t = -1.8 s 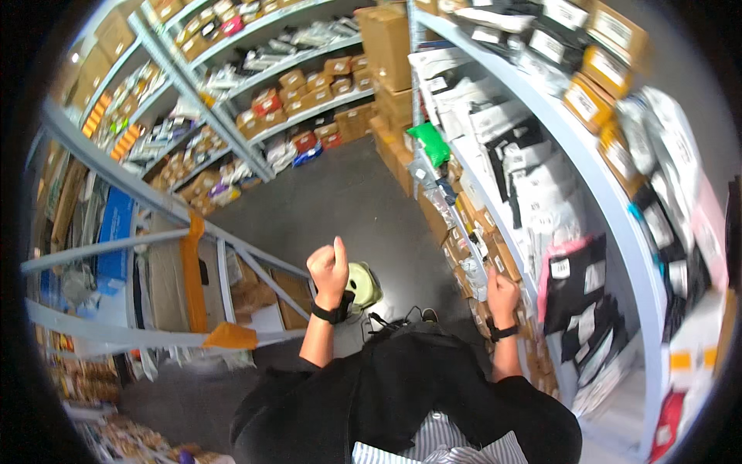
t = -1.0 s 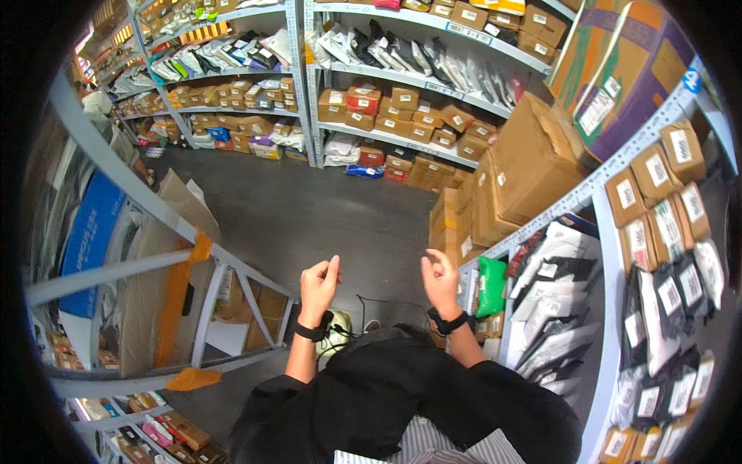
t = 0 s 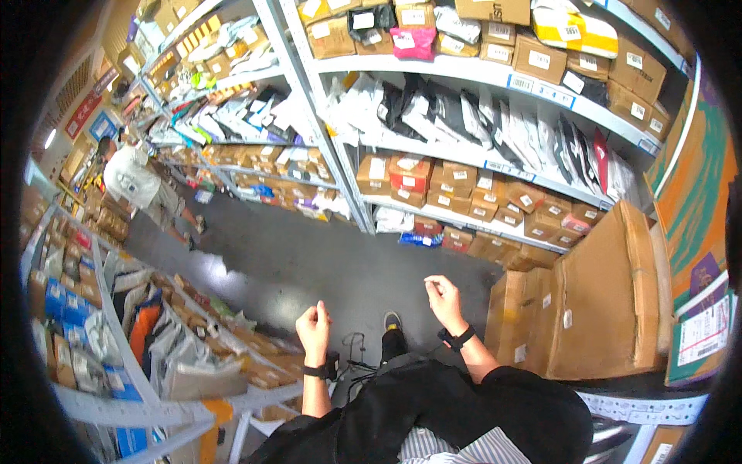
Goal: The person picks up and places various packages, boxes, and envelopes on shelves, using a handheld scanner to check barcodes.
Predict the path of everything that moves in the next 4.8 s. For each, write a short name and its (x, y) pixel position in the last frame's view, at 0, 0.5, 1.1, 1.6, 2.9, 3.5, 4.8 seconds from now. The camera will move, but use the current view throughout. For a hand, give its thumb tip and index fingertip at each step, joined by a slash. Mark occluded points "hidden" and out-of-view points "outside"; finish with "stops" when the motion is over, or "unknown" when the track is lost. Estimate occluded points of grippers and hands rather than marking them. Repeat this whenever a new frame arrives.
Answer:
left hand: (321, 300)/(327, 316) (279, 226)/(286, 239) (284, 164)/(290, 176) (349, 118)/(348, 123) (362, 98)/(359, 100) (367, 99)/(362, 98) (346, 106)/(338, 98)
right hand: (430, 281)/(429, 280) (438, 131)/(439, 129) (405, 34)/(414, 24) (412, 32)/(424, 21) stops

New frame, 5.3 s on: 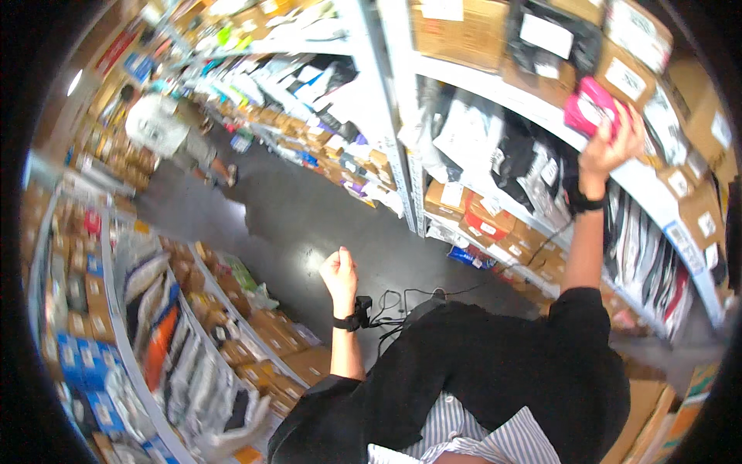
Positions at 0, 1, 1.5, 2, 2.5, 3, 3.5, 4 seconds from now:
left hand: (344, 245)/(352, 267) (329, 338)/(352, 336) (321, 323)/(325, 319) (249, 324)/(262, 323) (222, 273)/(229, 267) (210, 202)/(213, 200) (189, 198)/(195, 195) (170, 210)/(173, 207)
right hand: (607, 115)/(617, 102) (361, 308)/(353, 311) (315, 340)/(323, 336) (256, 336)/(265, 330) (225, 273)/(236, 270) (210, 200)/(217, 200) (197, 194)/(203, 193) (209, 157)/(211, 161)

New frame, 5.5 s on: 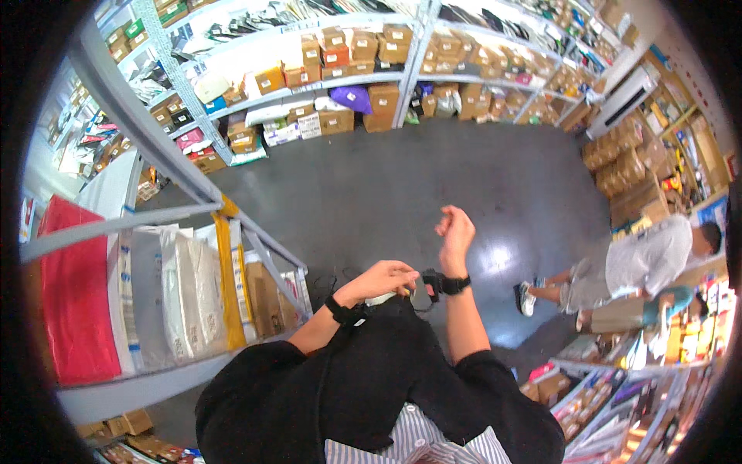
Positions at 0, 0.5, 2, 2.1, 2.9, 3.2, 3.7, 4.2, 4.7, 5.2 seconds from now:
left hand: (413, 273)/(416, 275) (311, 116)/(314, 120) (156, 126)/(161, 124) (148, 132)/(152, 129) (88, 188)/(90, 187) (78, 205)/(79, 203) (64, 237)/(66, 236) (55, 252)/(56, 251) (58, 276)/(59, 274) (58, 287)/(60, 286)
right hand: (455, 208)/(445, 211) (456, 139)/(450, 141) (190, 93)/(190, 96) (179, 100)/(179, 104) (119, 141)/(119, 144) (90, 173)/(91, 176) (71, 211)/(72, 213) (62, 228)/(63, 230) (64, 249)/(65, 250) (60, 272)/(56, 268)

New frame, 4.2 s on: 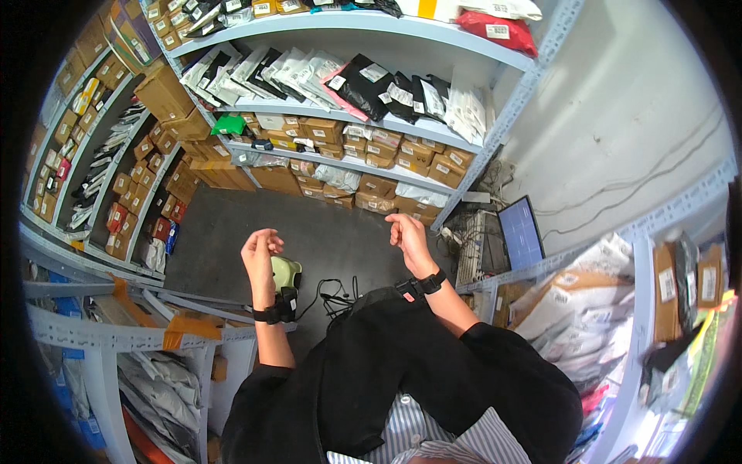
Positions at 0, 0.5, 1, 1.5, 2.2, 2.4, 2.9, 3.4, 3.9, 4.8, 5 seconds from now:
black plastic mailer with two white labels: (362, 85) (362, 85) (362, 82) (369, 81) (363, 77) (374, 71) (374, 71) hidden hidden hidden hidden
light pink plastic mailer: (340, 99) (340, 99) (340, 99) (343, 85) (334, 74) (342, 65) (342, 65) hidden hidden hidden hidden
left hand: (266, 231)/(276, 232) (262, 173)/(272, 176) (316, 98)/(320, 102) (335, 86)/(333, 95) (325, 87)/(327, 94) (327, 93)/(334, 104) (435, 135)/(428, 144) (491, 294)/(482, 295) (499, 425)/(493, 423) outside outside
right hand: (397, 216)/(387, 221) (383, 154)/(379, 159) (354, 104)/(370, 83) (356, 90)/(369, 77) (348, 91)/(359, 75) (342, 94)/(349, 81) (420, 141)/(426, 127) (440, 398)/(435, 392) outside/(373, 463) outside outside

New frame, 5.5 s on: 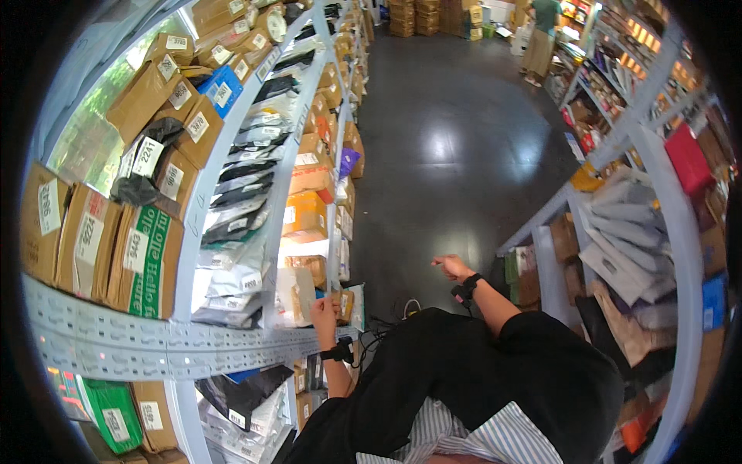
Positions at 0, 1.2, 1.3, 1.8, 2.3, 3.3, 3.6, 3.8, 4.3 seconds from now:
left hand: (328, 296)/(333, 300) (367, 114)/(369, 119) (363, 108)/(365, 113) (375, 50)/(376, 54) (366, 30)/(367, 33) (351, 11)/(352, 13) stops
right hand: (438, 257)/(435, 263) (429, 93)/(426, 96) (423, 84)/(420, 87) (434, 53)/(432, 55) (394, 21)/(393, 23) outside outside outside outside

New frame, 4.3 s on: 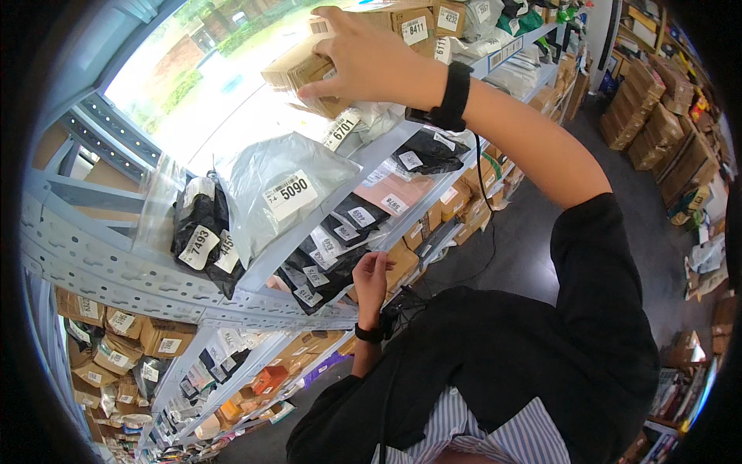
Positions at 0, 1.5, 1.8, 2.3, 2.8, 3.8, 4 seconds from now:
small flat cardboard box: (307, 74) (389, 32) (389, 32) (389, 32) hidden hidden hidden
left hand: (383, 254)/(388, 257) (578, 166)/(577, 172) (581, 129)/(580, 133) (583, 91)/(583, 95) (598, 43)/(595, 43) (603, 39)/(597, 39) (605, 58)/(600, 59)
right hand: (309, 87)/(317, 39) (630, 180)/(626, 186) (625, 133)/(622, 138) (620, 91)/(617, 94) (590, 10)/(581, 16) (589, 10)/(585, 13) (591, 7)/(585, 9)

